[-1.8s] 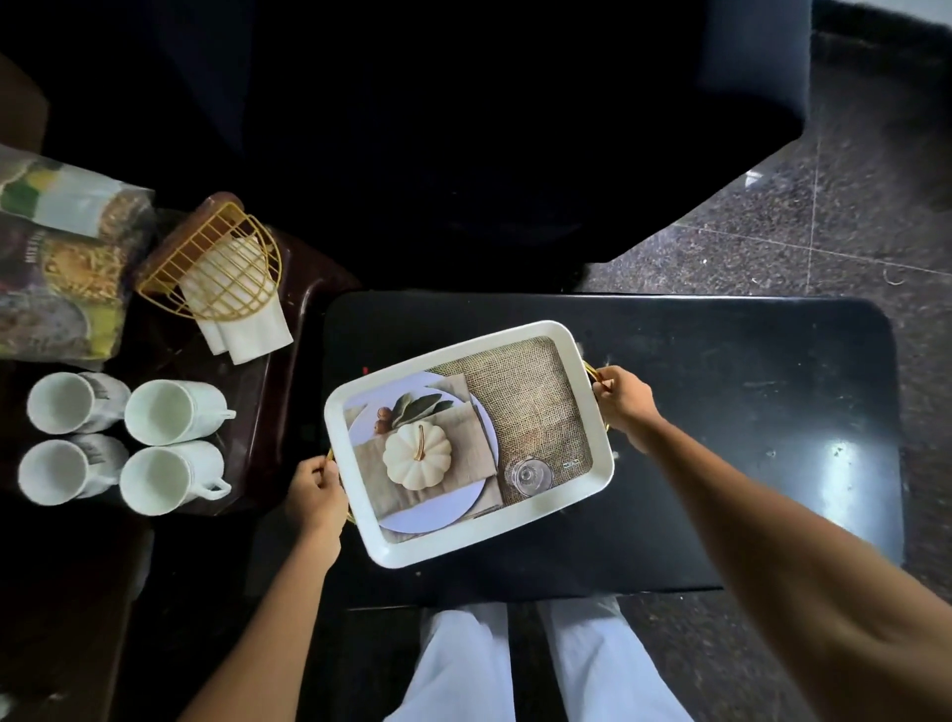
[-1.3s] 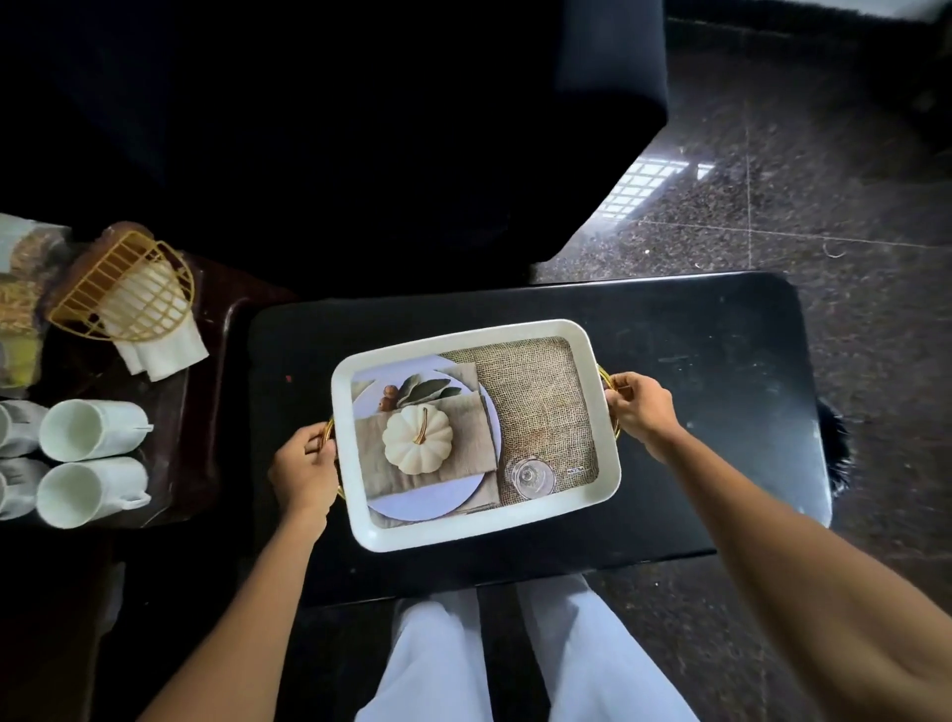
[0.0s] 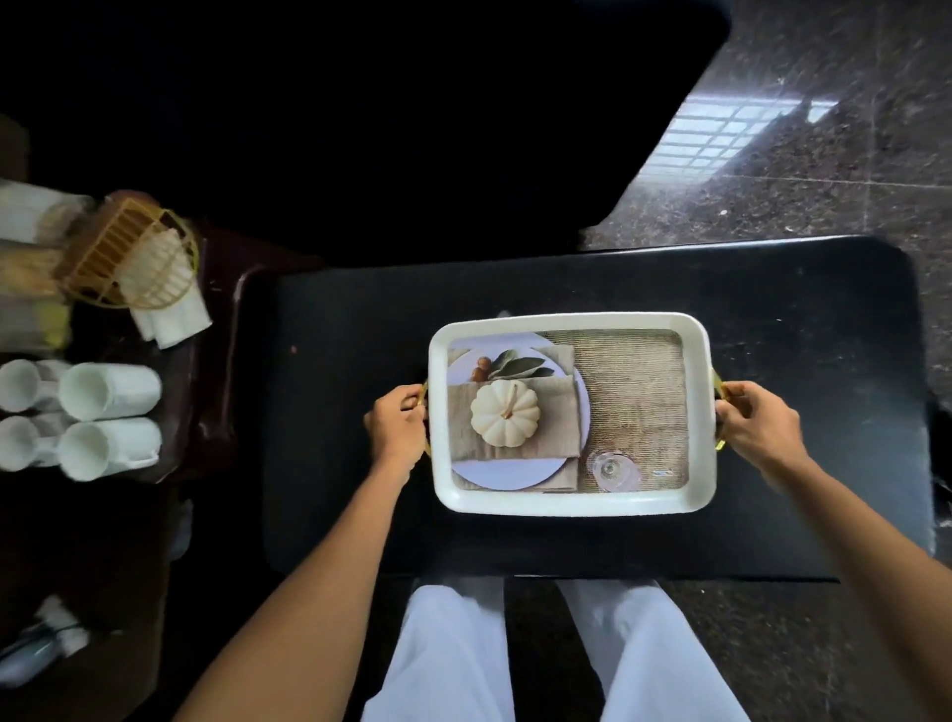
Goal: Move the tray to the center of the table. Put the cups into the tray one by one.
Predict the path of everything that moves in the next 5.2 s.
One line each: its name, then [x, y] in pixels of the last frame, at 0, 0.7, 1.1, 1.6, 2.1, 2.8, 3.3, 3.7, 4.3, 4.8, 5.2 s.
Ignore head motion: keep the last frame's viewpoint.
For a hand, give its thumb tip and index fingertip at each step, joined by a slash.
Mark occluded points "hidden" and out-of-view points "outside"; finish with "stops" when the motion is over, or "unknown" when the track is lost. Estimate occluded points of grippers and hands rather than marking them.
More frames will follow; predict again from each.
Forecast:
white printed tray with gold handles: [571, 414] [605, 398] stops
pale green-white mug: [107, 448] [107, 448] [107, 448] [104, 445] [125, 452] [422, 467] [478, 472] [479, 472] [471, 473] stops
left hand: [413, 409]/[420, 389] [294, 521]/[299, 503] [53, 531]/[58, 509] [59, 484]/[67, 462] [60, 480]/[76, 461] [381, 464]/[391, 448] [445, 474]/[452, 462] [447, 473]/[453, 461] [375, 470]/[383, 456] [78, 446]/[85, 428] [46, 412]/[49, 391]
right hand: [718, 403]/[714, 394] [598, 433]/[597, 413] [250, 499]/[248, 486] [134, 476]/[146, 455] [154, 470]/[155, 465] [456, 493]/[455, 480] [516, 486]/[513, 474] [513, 487]/[513, 477] [473, 480]/[471, 456] [225, 435]/[227, 417] [129, 398]/[135, 375]

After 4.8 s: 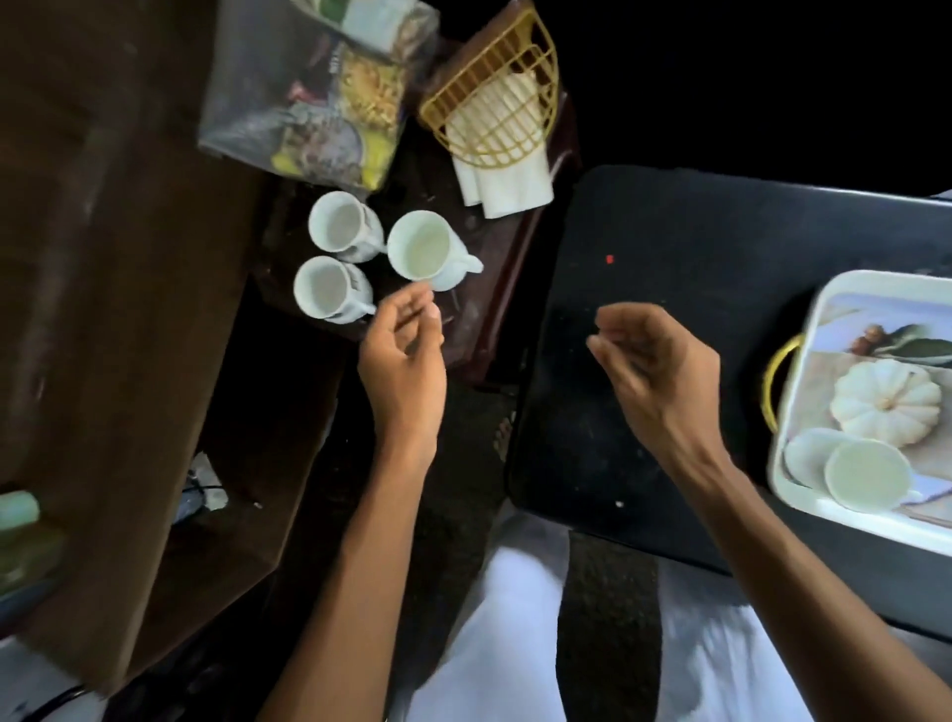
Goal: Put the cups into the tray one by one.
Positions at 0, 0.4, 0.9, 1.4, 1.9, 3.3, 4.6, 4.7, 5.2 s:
pale green-white mug: [427, 250] [430, 249] [457, 258] [694, 339] [888, 383] hidden [852, 391] stops
white patterned cup: [332, 289] [332, 289] [332, 289] [332, 289] [332, 289] [332, 289] [360, 296] [394, 300] [764, 359]
left hand: [427, 308]/[427, 289] [385, 259]/[378, 237] [409, 268]/[405, 240] [648, 334]/[660, 315] [863, 369]/[867, 365] [621, 348]/[631, 333] [306, 293]/[328, 279] [339, 298]/[361, 281] [698, 349]/[730, 343]
right hand: [593, 340]/[600, 318] [461, 267]/[467, 242] [491, 273]/[493, 262] [739, 365]/[742, 353] outside [831, 343]/[826, 320] [399, 309]/[398, 301] [436, 314]/[436, 307] [802, 379]/[823, 375]

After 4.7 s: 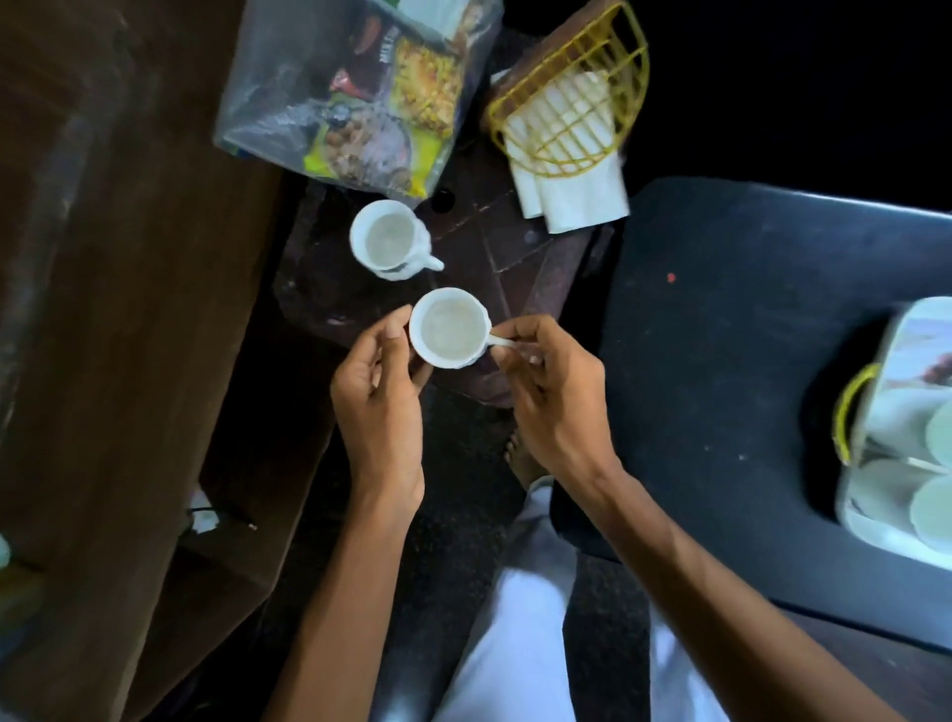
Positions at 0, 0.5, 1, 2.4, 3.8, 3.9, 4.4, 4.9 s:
white patterned cup: [451, 327] [866, 402] outside outside stops
white patterned cup: [391, 240] [391, 240] [391, 240] [391, 240] [466, 279] [515, 295] [871, 386] outside
left hand: [393, 328]/[414, 307] [816, 395]/[854, 389] outside [630, 365]/[653, 342] [406, 270]/[428, 255] [457, 288]/[483, 274] [869, 380]/[906, 372] outside
right hand: [500, 345]/[500, 337] [921, 425]/outside outside [886, 429]/[890, 409] [499, 297]/[508, 295] [555, 318]/[563, 316] outside outside

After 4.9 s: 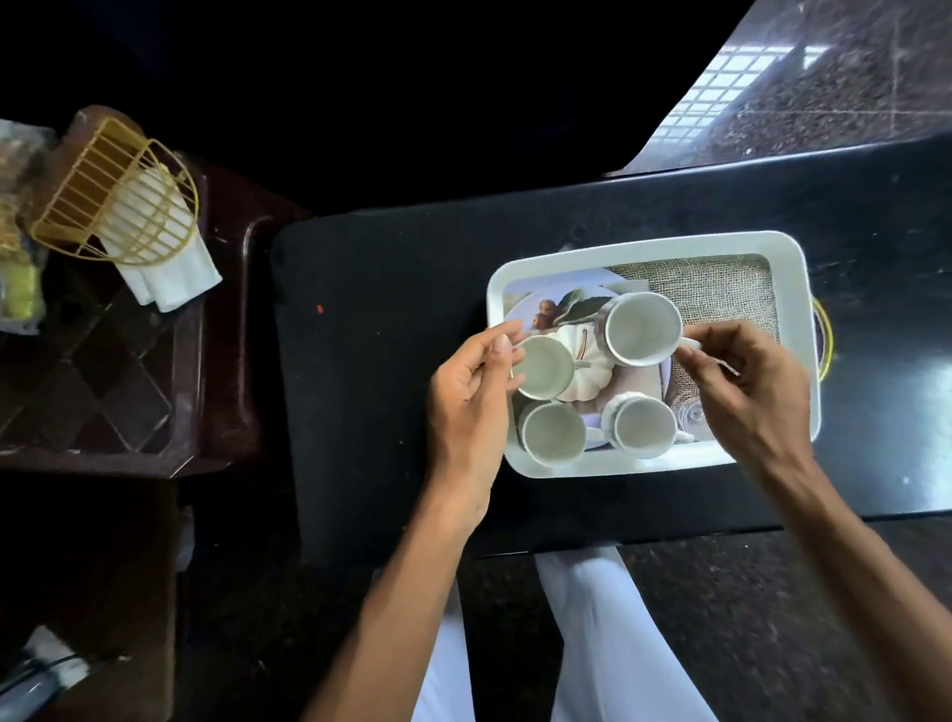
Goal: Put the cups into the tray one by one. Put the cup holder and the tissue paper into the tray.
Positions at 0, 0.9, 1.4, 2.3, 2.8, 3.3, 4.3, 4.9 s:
white patterned cup: [640, 329] hidden hidden hidden [622, 360] stops
gold wire holder with wooden base: [113, 189] [113, 189] [113, 189] outside [270, 332] [697, 362] [740, 374] [733, 376]
left hand: [497, 340]/[519, 329] [380, 355]/[395, 334] [124, 267]/[96, 230] [26, 199]/outside [230, 359]/[212, 291] [725, 393]/[691, 339] [775, 350]/[754, 347] [387, 364]/[369, 304]

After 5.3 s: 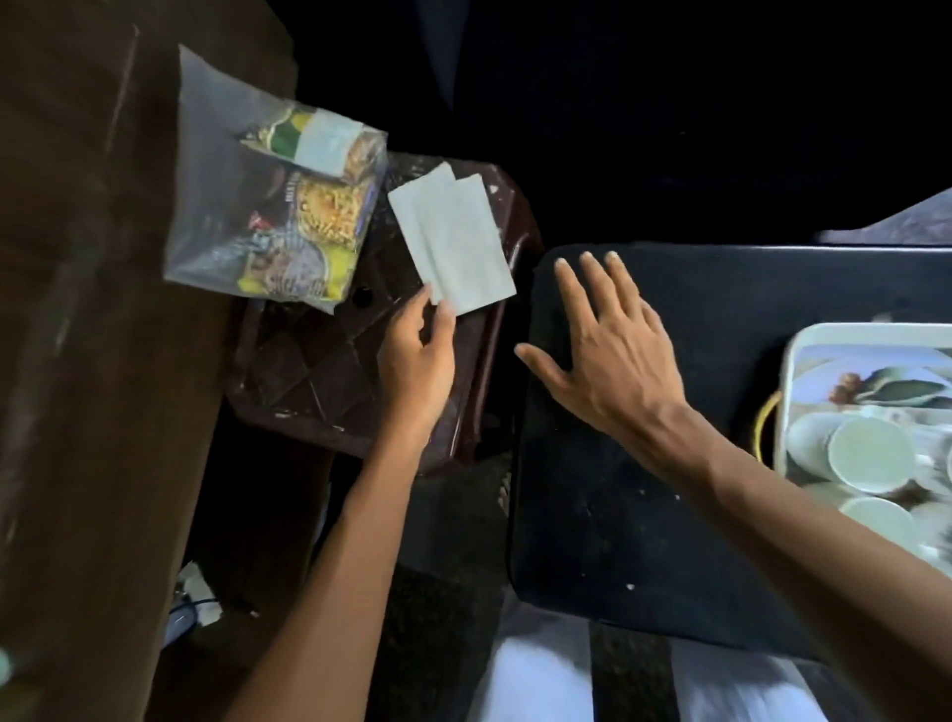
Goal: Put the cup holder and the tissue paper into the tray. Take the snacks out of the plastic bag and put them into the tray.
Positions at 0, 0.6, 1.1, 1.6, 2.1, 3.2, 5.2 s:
white tissue papers: [452, 238] [450, 235] [490, 259] [661, 417] outside outside outside
clear zip bag of snacks: [272, 193] [272, 193] [272, 193] [272, 193] hidden hidden [476, 329]
left hand: [448, 306]/[433, 288] [436, 249]/[410, 248] [483, 285]/[483, 273] [640, 360]/[624, 340] outside outside unknown
right hand: [523, 341]/[573, 259] [471, 290]/[499, 252] [533, 282]/[556, 273] [718, 443]/[708, 446] outside outside unknown

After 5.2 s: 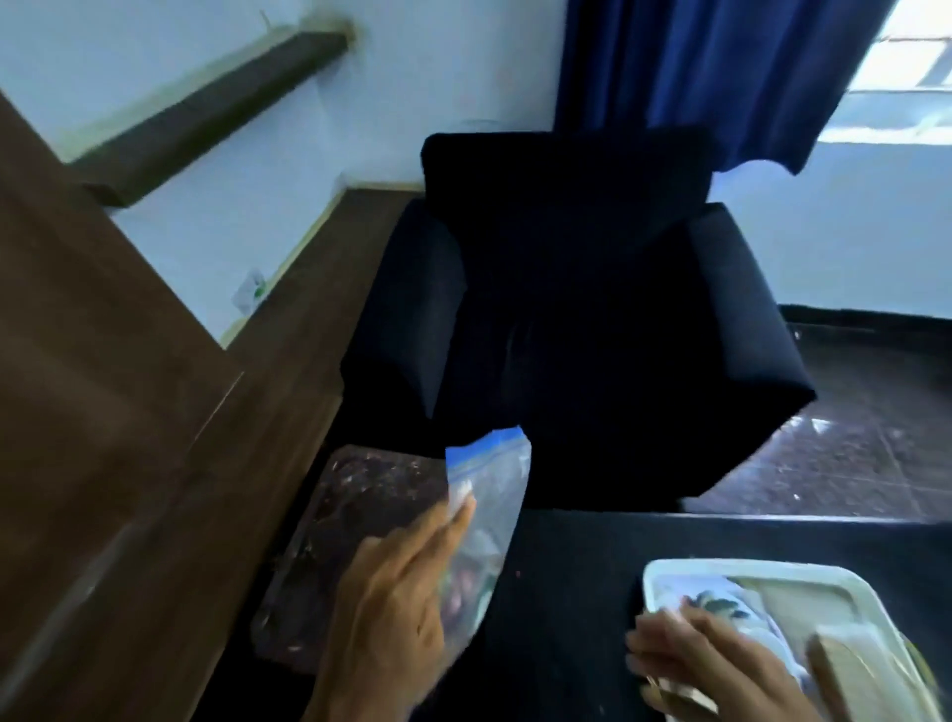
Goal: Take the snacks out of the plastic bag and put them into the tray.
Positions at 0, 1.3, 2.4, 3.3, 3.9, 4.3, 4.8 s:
clear zip bag of snacks: [473, 543] outside outside outside outside outside outside
left hand: [427, 550]/[469, 499] outside outside outside outside outside outside
right hand: [637, 613]/[628, 633] outside outside outside outside outside outside

